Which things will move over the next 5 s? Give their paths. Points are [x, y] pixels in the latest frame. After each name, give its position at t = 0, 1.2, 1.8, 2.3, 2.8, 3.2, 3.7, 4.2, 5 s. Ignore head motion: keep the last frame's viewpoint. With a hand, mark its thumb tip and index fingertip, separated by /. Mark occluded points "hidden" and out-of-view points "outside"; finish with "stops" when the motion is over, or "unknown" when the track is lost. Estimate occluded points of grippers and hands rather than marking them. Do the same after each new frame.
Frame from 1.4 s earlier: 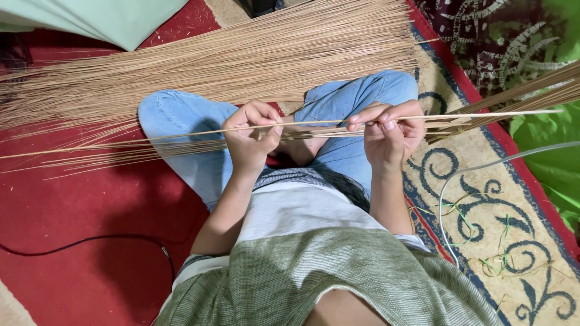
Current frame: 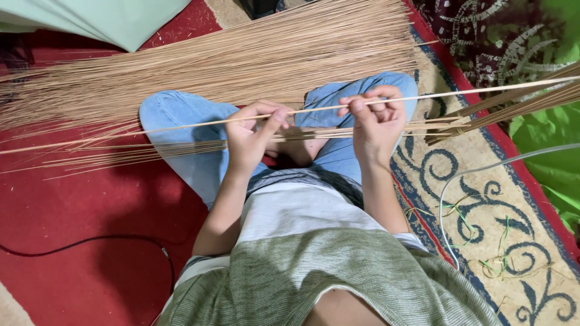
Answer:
long thin tan reed stick: [317, 109] [357, 110] [365, 121] [379, 114] [394, 124] [404, 141] [409, 130] [410, 124] [387, 113]
left hand: [288, 112]/[287, 120] [289, 112]/[292, 110] [297, 117]/[301, 118] [260, 105]/[268, 105] [243, 104]/[254, 105] [289, 117]/[297, 118] [262, 106]/[274, 108] [257, 101]/[267, 104] [278, 111]/[287, 108]
right hand: [356, 99]/[371, 93] [381, 104]/[397, 107] [351, 114]/[368, 120] [367, 106]/[385, 112] [358, 105]/[370, 112] [336, 118]/[350, 124] [355, 111]/[369, 118] [355, 107]/[369, 112] [363, 107]/[376, 107]

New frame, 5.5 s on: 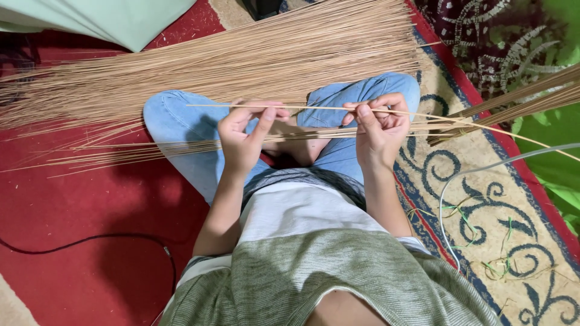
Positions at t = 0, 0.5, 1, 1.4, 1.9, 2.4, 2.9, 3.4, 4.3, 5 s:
long thin tan reed stick: [385, 110] [388, 106] [388, 106] [388, 108] [388, 110] [391, 110] [384, 109] [365, 116] [323, 111] [340, 107]
left hand: [272, 108]/[280, 105] [216, 102]/[229, 99] [199, 103]/[204, 89] [200, 101]/[207, 100] [252, 105]/[252, 108] [266, 105]/[275, 105] [252, 102]/[265, 104] [311, 118]/[317, 121] [254, 108]/[255, 104] [273, 107]/[280, 105]
right hand: [363, 105]/[375, 105] [374, 101]/[387, 101] [379, 101]/[391, 101] [377, 102]/[389, 103] [374, 104]/[386, 104] [372, 105]/[382, 106] [377, 105]/[388, 105] [351, 110]/[364, 113] [357, 107]/[371, 105] [352, 102]/[364, 102]

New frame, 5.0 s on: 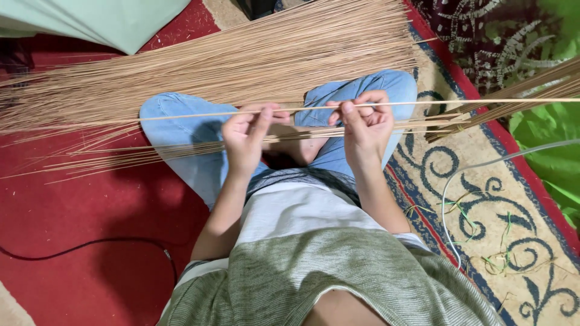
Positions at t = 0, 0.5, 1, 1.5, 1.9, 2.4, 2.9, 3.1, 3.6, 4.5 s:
long thin tan reed stick: [335, 107] [288, 97] [255, 95] [214, 100] [203, 108] [198, 113] [198, 115] [198, 115] [198, 115] [196, 126]
left hand: [268, 108]/[275, 107] [222, 97]/[236, 96] [193, 97]/[210, 95] [220, 97]/[234, 93] [275, 110]/[281, 105] [261, 109]/[268, 101] [262, 111]/[265, 100] [261, 111]/[265, 104] [259, 110]/[263, 106] [271, 119]/[274, 115]
right hand: [347, 102]/[360, 101] [376, 89]/[386, 90] [398, 85]/[407, 84] [381, 90]/[388, 90] [344, 109]/[354, 104] [345, 106]/[345, 100] [347, 109]/[345, 100] [350, 109]/[344, 100] [357, 112]/[344, 104] [360, 115]/[349, 108]

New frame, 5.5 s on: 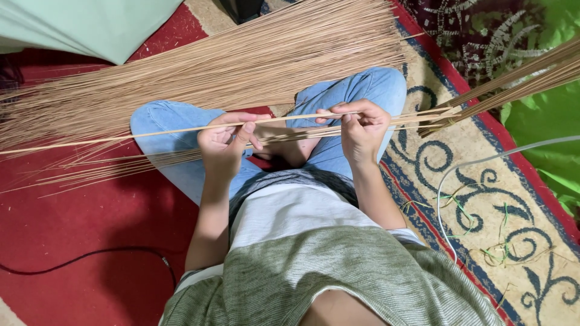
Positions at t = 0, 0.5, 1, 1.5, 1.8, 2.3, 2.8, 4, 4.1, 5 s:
long thin tan reed stick: [181, 130] [180, 127] [185, 130] [225, 119] [233, 119] [275, 104] [292, 121] [342, 125] [347, 128] [353, 123]
left hand: [254, 122]/[256, 117] [246, 119]/[249, 117] [261, 116]/[264, 109] [252, 115]/[262, 110] [256, 117]/[269, 115] [210, 107]/[226, 104] [258, 119]/[273, 118] [248, 120]/[267, 119] [257, 122]/[276, 121] [259, 119]/[277, 116]
right hand: [339, 115]/[333, 110] [351, 112]/[333, 100] [331, 105]/[326, 99] [346, 97]/[345, 92] [335, 104]/[325, 104] [386, 91]/[381, 88] [336, 111]/[323, 114] [339, 123]/[332, 124] [334, 126]/[327, 126] [348, 123]/[341, 123]

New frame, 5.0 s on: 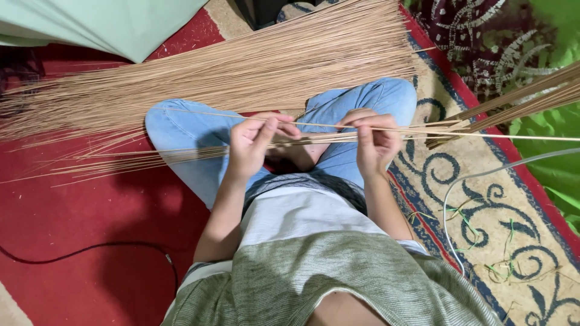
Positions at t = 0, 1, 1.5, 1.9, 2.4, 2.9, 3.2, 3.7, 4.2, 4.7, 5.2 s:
long thin tan reed stick: [367, 128] [366, 132] [397, 129] [393, 117] [383, 122] [370, 111] [359, 113] [358, 113] [294, 112] [265, 107] [253, 113]
left hand: [275, 119]/[292, 117] [232, 111]/[256, 108] [251, 116]/[274, 113] [234, 111]/[256, 120] [283, 118]/[299, 116] [205, 103]/[229, 109] [265, 113]/[284, 117] [276, 112]/[292, 110] [246, 107]/[266, 110] [259, 108]/[277, 105] [267, 110]/[290, 111]
right hand: [362, 127]/[354, 128] [354, 126]/[344, 125] [369, 115]/[358, 116] [373, 110]/[363, 116] [338, 116]/[333, 120] [375, 103]/[366, 113] [348, 110]/[340, 116] [347, 107]/[340, 115] [350, 109]/[339, 114] [360, 101]/[352, 104] [349, 103]/[339, 108]

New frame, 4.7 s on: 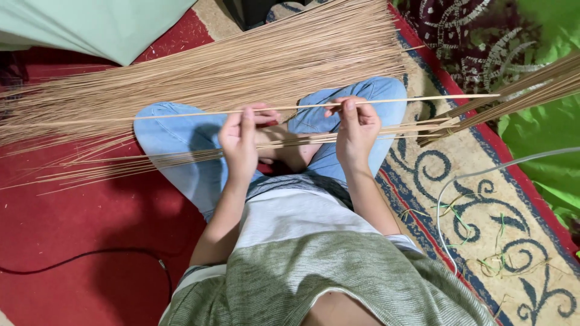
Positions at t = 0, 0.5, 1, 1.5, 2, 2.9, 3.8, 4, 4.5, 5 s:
long thin tan reed stick: [254, 110] [241, 117] [226, 108] [221, 115] [211, 114] [261, 101] hidden hidden hidden hidden
left hand: [247, 111]/[265, 108] [256, 113]/[278, 113] [211, 108]/[233, 105] [258, 111]/[264, 107] [246, 110]/[252, 106] [219, 104]/[198, 94] [252, 144]/[251, 141] [253, 147]/[251, 143] [250, 148]/[249, 145] [251, 143]/[251, 142]
right hand: [349, 102]/[341, 106] [338, 105]/[328, 110] [355, 99]/[345, 99] [342, 106]/[334, 96] [357, 104]/[354, 95] [371, 89]/[382, 81] [333, 134]/[334, 130] [329, 137]/[329, 135] [326, 141]/[327, 134] [323, 134]/[326, 130]

